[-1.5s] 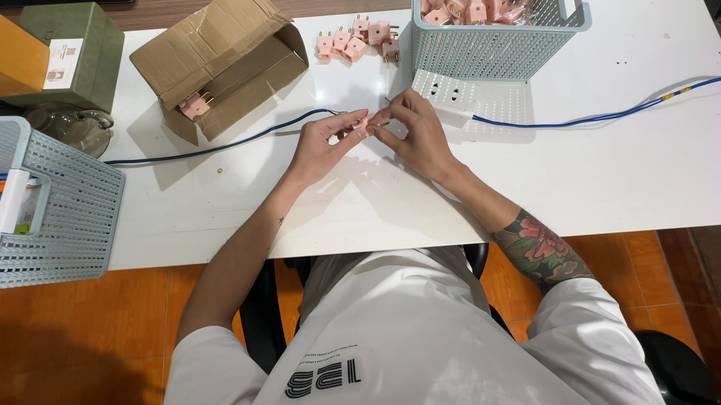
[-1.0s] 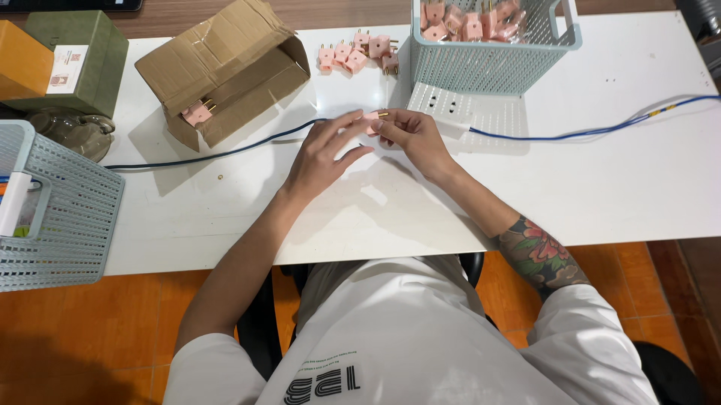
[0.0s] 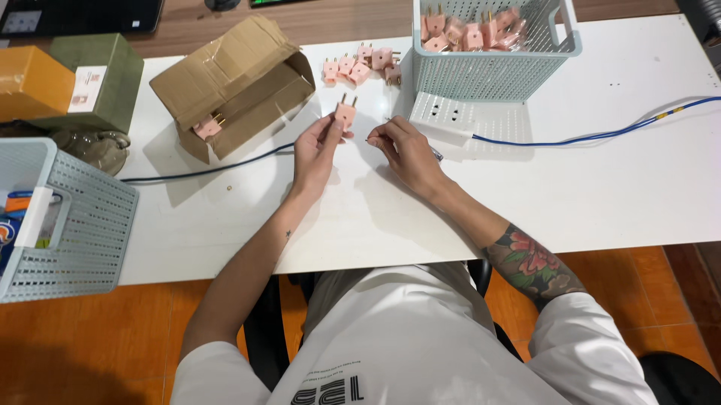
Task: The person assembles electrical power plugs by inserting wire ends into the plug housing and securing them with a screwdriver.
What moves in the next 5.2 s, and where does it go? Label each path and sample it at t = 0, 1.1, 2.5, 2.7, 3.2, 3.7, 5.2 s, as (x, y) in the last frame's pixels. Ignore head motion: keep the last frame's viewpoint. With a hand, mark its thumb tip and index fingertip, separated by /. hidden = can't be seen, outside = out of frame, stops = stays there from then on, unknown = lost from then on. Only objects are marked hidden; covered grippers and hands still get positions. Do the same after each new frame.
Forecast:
pink two-pin plug: (345, 114) (372, 130) (350, 115) (349, 115) (352, 115) (353, 118) (360, 124)
clear-handled tester screwdriver: (431, 151) hidden (413, 126) (400, 139) stops
left hand: (340, 123)/(342, 113) (371, 142)/(372, 129) (348, 127)/(348, 116) (347, 125)/(348, 117) (350, 128)/(349, 119) (351, 129)/(352, 121) (361, 141)/(353, 128)
right hand: (372, 139)/(373, 139) (379, 134)/(380, 130) (409, 134)/(414, 120) (397, 147)/(399, 133) stops

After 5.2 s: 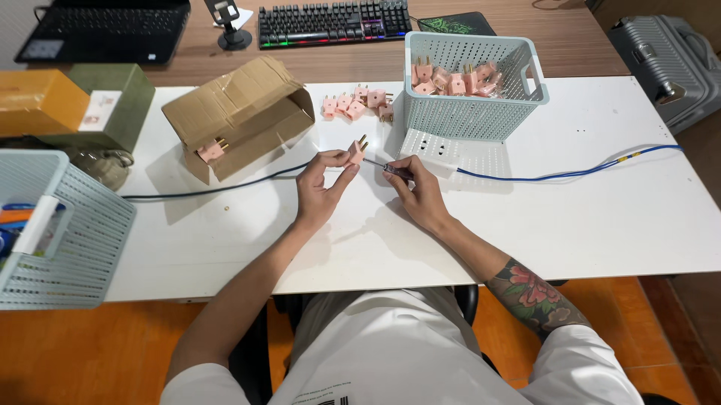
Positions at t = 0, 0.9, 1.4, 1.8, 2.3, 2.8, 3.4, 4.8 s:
pink two-pin plug: (356, 153) (366, 157) (362, 161) (347, 163) (349, 170) (357, 162) (360, 155) (358, 162)
left hand: (356, 169)/(349, 157) (364, 171)/(359, 163) (358, 173)/(355, 167) (346, 177)/(343, 171) (349, 185)/(344, 176) (357, 177)/(351, 169) (361, 170)/(355, 163) (356, 178)/(350, 167)
right hand: (387, 175)/(392, 168) (399, 166)/(390, 175) (393, 171)/(384, 179) (379, 179)/(377, 171) (381, 183)/(383, 173) (386, 180)/(381, 174) (391, 173)/(382, 176) (384, 180)/(384, 173)

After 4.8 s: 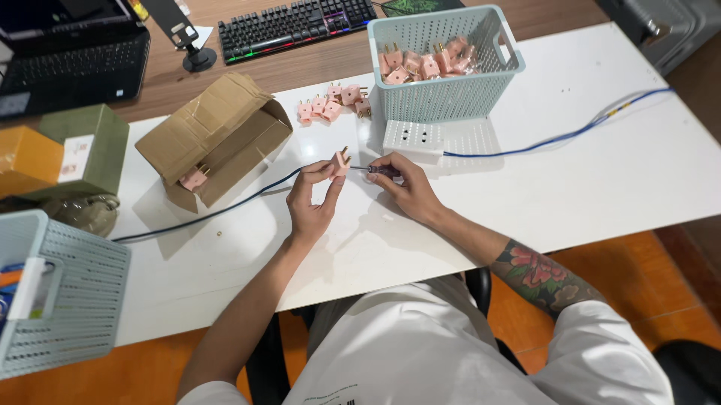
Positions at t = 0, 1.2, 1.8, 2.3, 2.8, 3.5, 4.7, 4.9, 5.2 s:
pink two-pin plug: (340, 163) (344, 166) (333, 162) (313, 148) (323, 149) (361, 177) (363, 180) (358, 183) (348, 180)
clear-handled tester screwdriver: (379, 170) (346, 187) (354, 182) (370, 169) (369, 181) (380, 198) stops
left hand: (342, 179)/(333, 170) (345, 179)/(342, 177) (332, 176)/(326, 169) (309, 159)/(311, 151) (321, 160)/(319, 154) (356, 188)/(348, 170) (377, 181)/(379, 163) (373, 185)/(375, 170) (357, 181)/(360, 162)
right hand: (371, 176)/(370, 168) (375, 175)/(366, 174) (368, 176)/(360, 181) (373, 172)/(369, 165) (374, 182)/(372, 173) (366, 189)/(364, 162) (364, 191)/(361, 180) (360, 195)/(358, 185) (362, 199)/(357, 167)

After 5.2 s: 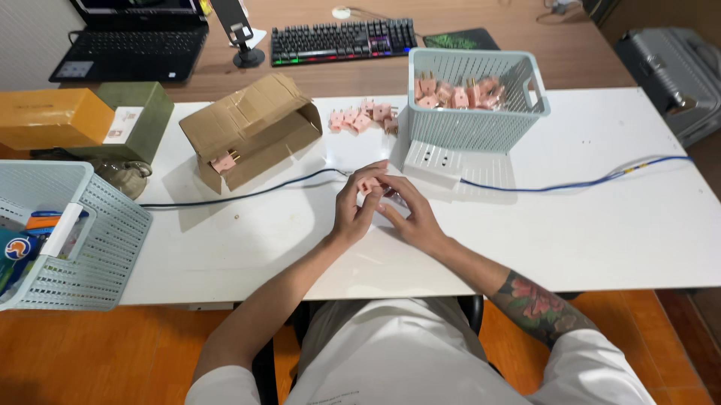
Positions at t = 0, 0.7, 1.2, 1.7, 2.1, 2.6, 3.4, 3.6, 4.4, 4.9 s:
pink two-pin plug: (368, 186) (377, 221) (377, 205) (380, 198) (373, 177) (378, 173) (380, 169) (379, 167) (353, 168) (259, 144)
left hand: (378, 188)/(383, 171) (386, 199)/(394, 177) (386, 200)/(385, 174) (393, 213)/(381, 160) (382, 174)/(384, 155) (368, 166)/(384, 142) (386, 173)/(386, 155) (382, 173)/(379, 153) (352, 194)/(326, 152) (278, 177)/(258, 167)
right hand: (378, 206)/(379, 175) (383, 218)/(379, 170) (377, 227)/(381, 163) (385, 221)/(389, 157) (380, 191)/(379, 167) (379, 188)/(383, 162) (402, 194)/(429, 155) (402, 182)/(420, 144) (355, 179)/(356, 157) (263, 143)/(270, 142)

